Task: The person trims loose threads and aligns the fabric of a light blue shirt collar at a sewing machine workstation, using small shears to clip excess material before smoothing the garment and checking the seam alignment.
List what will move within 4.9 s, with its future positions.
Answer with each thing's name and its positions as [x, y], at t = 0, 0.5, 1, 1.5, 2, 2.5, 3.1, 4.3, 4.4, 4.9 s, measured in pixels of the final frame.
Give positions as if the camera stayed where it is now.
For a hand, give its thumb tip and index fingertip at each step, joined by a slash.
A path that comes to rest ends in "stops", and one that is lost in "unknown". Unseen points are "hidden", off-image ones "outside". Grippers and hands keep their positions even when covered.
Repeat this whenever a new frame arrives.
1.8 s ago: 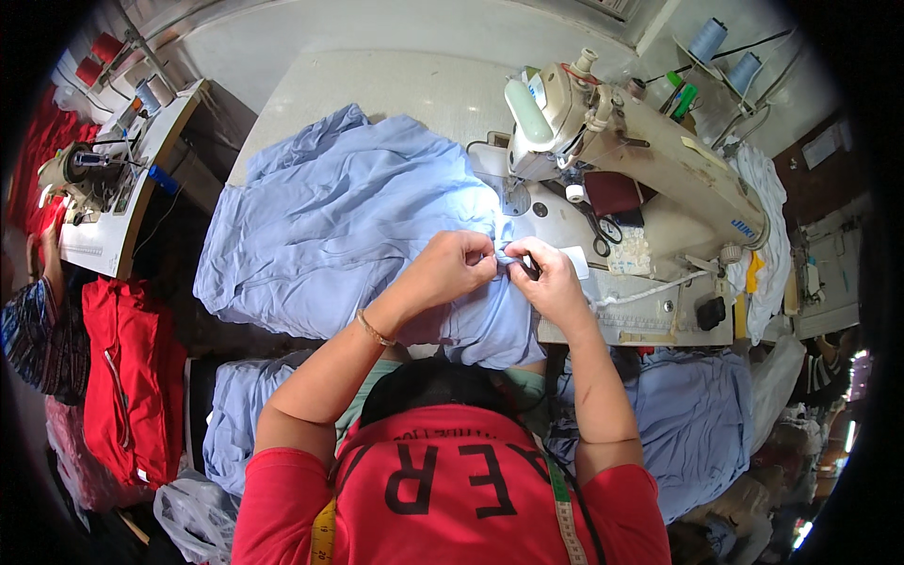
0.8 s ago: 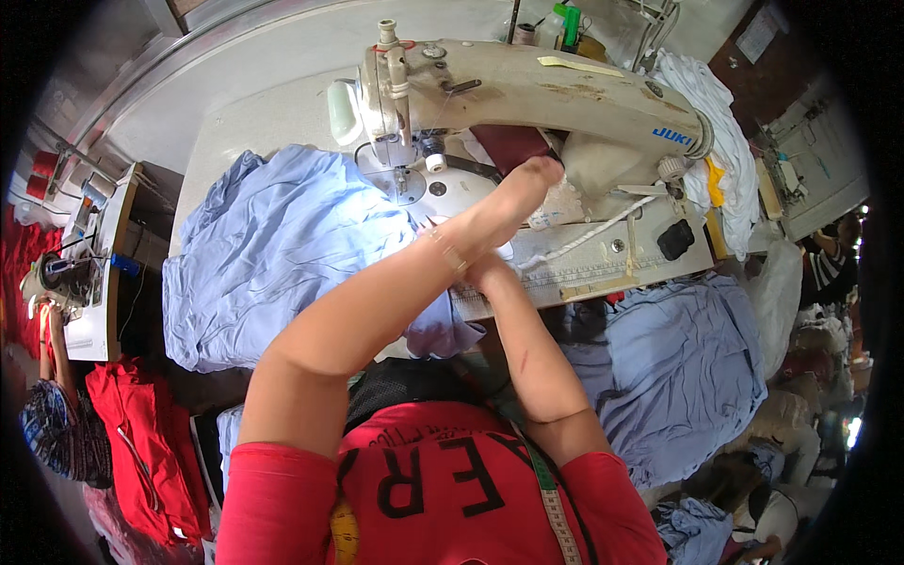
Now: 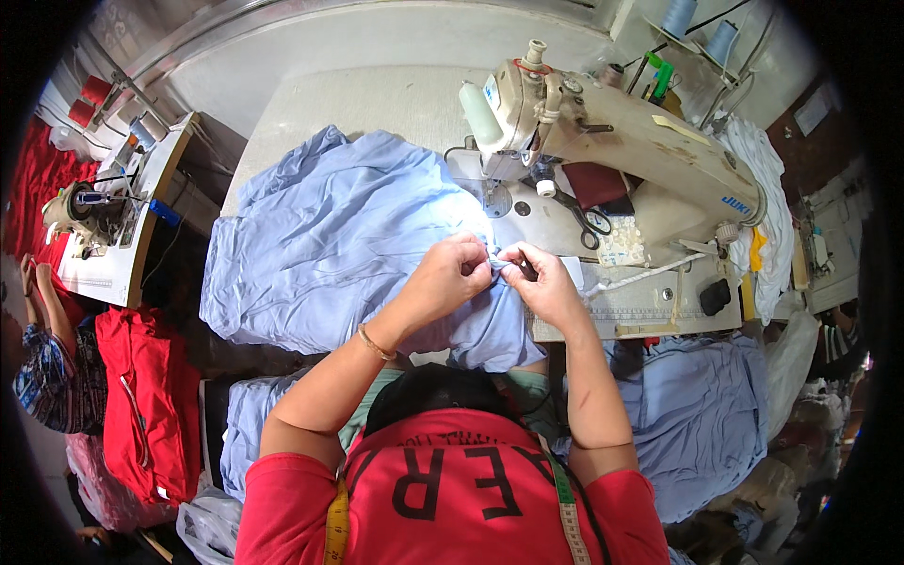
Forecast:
thread snips with black blades and blue handles: [525, 267] [524, 259] [501, 268] [501, 265] stops

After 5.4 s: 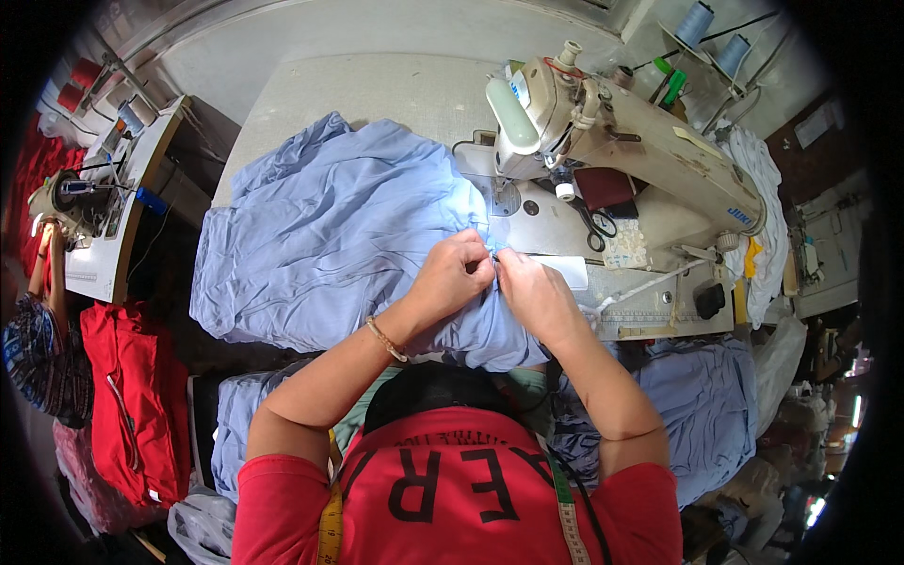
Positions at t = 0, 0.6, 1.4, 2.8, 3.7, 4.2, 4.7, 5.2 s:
thread snips with black blades and blue handles: [499, 260] [511, 256] [521, 259] [510, 263] [506, 266] [504, 263] [520, 261] [537, 258]
right hand: [503, 269]/[508, 265] [505, 264]/[512, 259] [506, 264]/[507, 252] [510, 274]/[515, 261] [508, 277]/[511, 264] [508, 275]/[512, 266] [510, 266]/[515, 261] [527, 255]/[532, 246]

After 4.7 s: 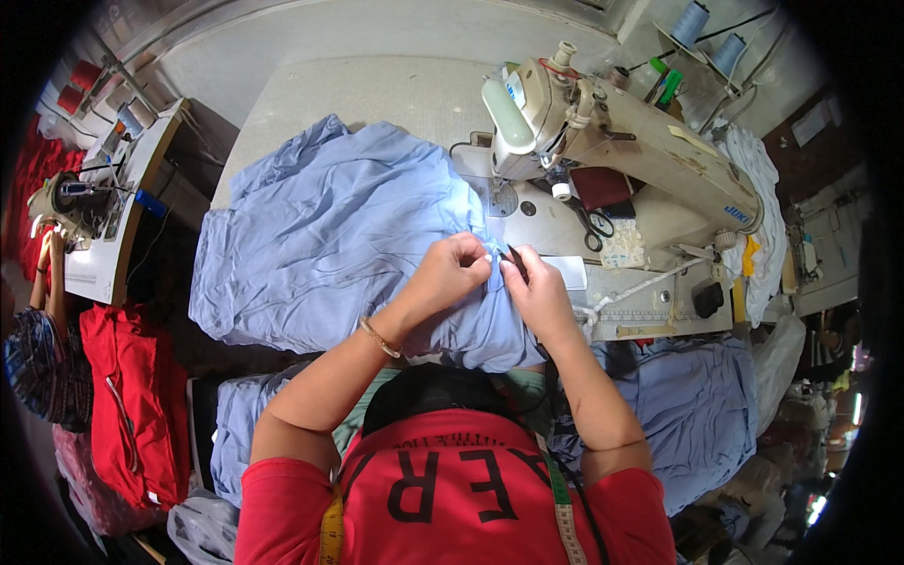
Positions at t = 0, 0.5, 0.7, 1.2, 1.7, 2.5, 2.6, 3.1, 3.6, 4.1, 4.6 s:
thread snips with black blades and blue handles: [516, 263] [538, 259] [614, 242] [522, 259] [534, 265] [514, 254] [514, 249] [513, 267] [504, 269] [498, 264] [492, 258]
left hand: [488, 264]/[484, 267] [492, 266]/[490, 264] [490, 258]/[486, 264] [509, 223]/[509, 247] [484, 270]/[480, 266] [486, 265]/[483, 274] [485, 264]/[484, 276] [483, 265]/[484, 274] [484, 264]/[485, 272] [483, 263]/[481, 275] [483, 262]/[478, 271]
right hand: [506, 267]/[510, 262] [522, 256]/[527, 248] [607, 235]/[611, 235] [497, 265]/[513, 231] [502, 264]/[507, 249] [491, 259]/[492, 243] [493, 250]/[496, 235] [516, 280]/[511, 260] [514, 285]/[511, 266] [509, 280]/[508, 263] [500, 272]/[502, 261]

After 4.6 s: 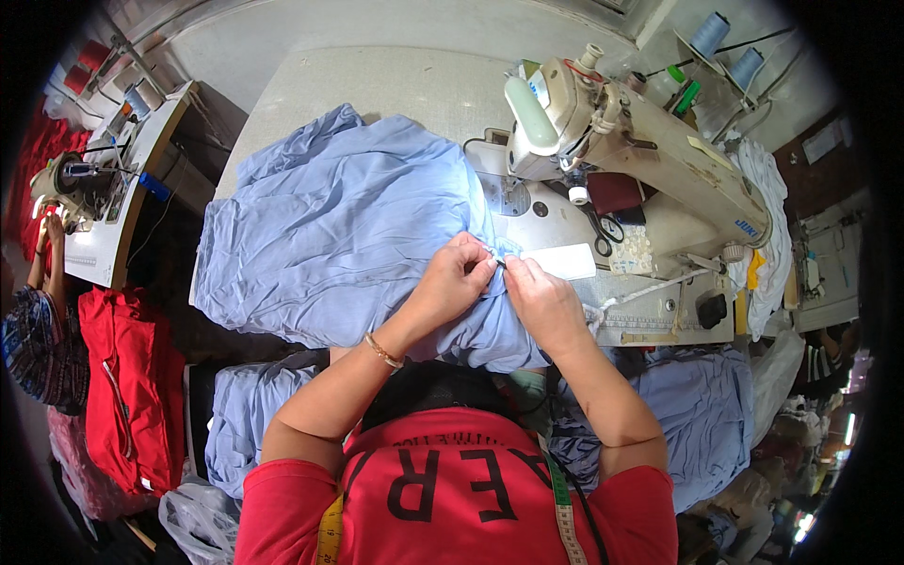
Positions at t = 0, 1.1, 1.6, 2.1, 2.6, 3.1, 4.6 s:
light blue shirt: [362, 234] [361, 235] [372, 235] [378, 236] [370, 242] [351, 239] [387, 214]
thread snips with black blades and blue handles: [504, 264] [506, 264] [526, 267] [626, 245] [576, 278] [585, 283] [585, 283]
left hand: [493, 265]/[487, 274] [491, 267]/[488, 273] [492, 267]/[497, 268] [488, 258]/[490, 265] [446, 226]/[455, 252] [406, 211]/[421, 233] [403, 267]/[409, 232]
right hand: [509, 276]/[512, 265] [509, 275]/[514, 264] [503, 269]/[508, 259] [611, 242]/[616, 237] [560, 279]/[574, 251] [469, 242]/[443, 240] [513, 250]/[511, 216]

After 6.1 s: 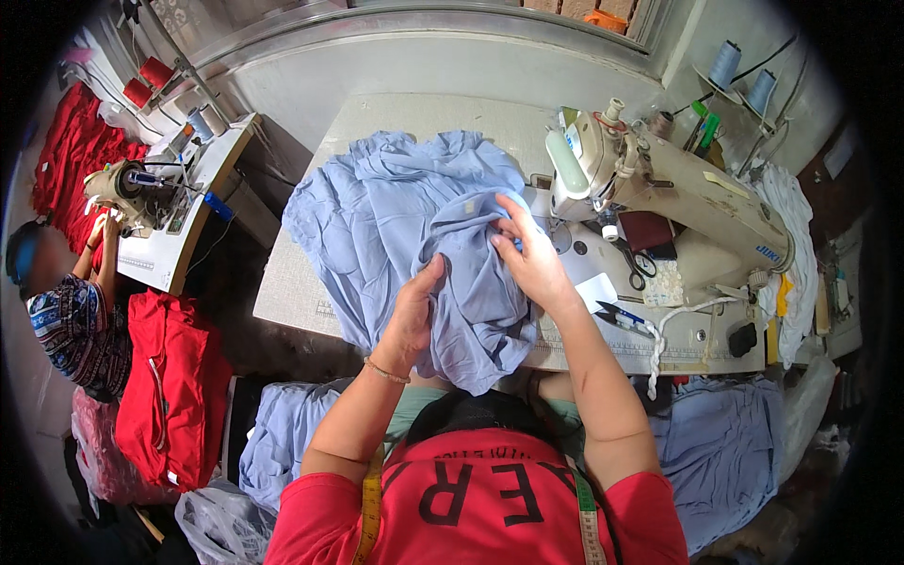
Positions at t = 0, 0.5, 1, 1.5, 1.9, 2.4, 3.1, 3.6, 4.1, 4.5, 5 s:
left hand: [439, 257]/[460, 254] [434, 253]/[464, 251] [478, 270]/[471, 246] [489, 277]/[473, 248] [484, 276]/[474, 247] [488, 277]/[482, 252] [483, 277]/[489, 268] [488, 284]/[489, 279] [482, 276]/[486, 272] [489, 282]/[491, 276] [478, 274]/[480, 267]
right hand: [494, 240]/[501, 204] [515, 283]/[509, 270] [492, 280]/[499, 275] [504, 279]/[508, 277] [511, 279]/[512, 278] [503, 278]/[505, 270] [501, 282]/[504, 277] [499, 281]/[507, 278] [506, 284]/[507, 280] [499, 283]/[503, 284] [567, 269]/[567, 268]

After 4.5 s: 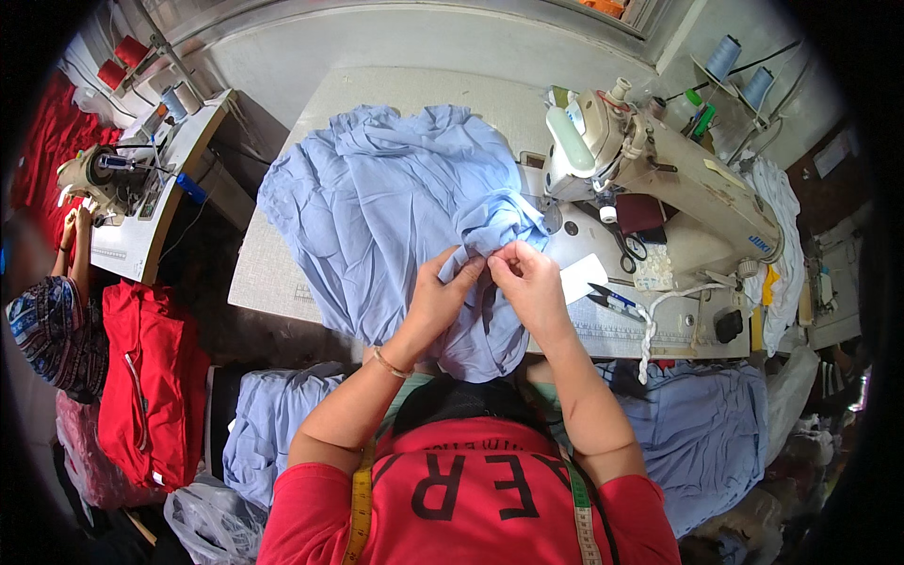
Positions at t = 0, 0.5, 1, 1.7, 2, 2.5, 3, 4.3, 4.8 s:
light blue shirt: [401, 230] [400, 232] [400, 229] [398, 231] [397, 231] [397, 231] [397, 231] [432, 237] [439, 233]
left hand: [482, 262]/[484, 257] [471, 254]/[473, 247] [466, 250]/[471, 249] [471, 256]/[476, 259] [475, 262]/[476, 263] [467, 253]/[475, 257] [472, 257]/[478, 264] [483, 276]/[502, 235] [474, 239]/[506, 210]
right hand: [493, 263]/[497, 265] [562, 250]/[562, 250] [494, 264]/[497, 253] [488, 267]/[491, 263] [483, 267]/[491, 265] [557, 256]/[556, 254] [485, 269]/[496, 260] [570, 280]/[553, 266] [574, 293]/[560, 277]

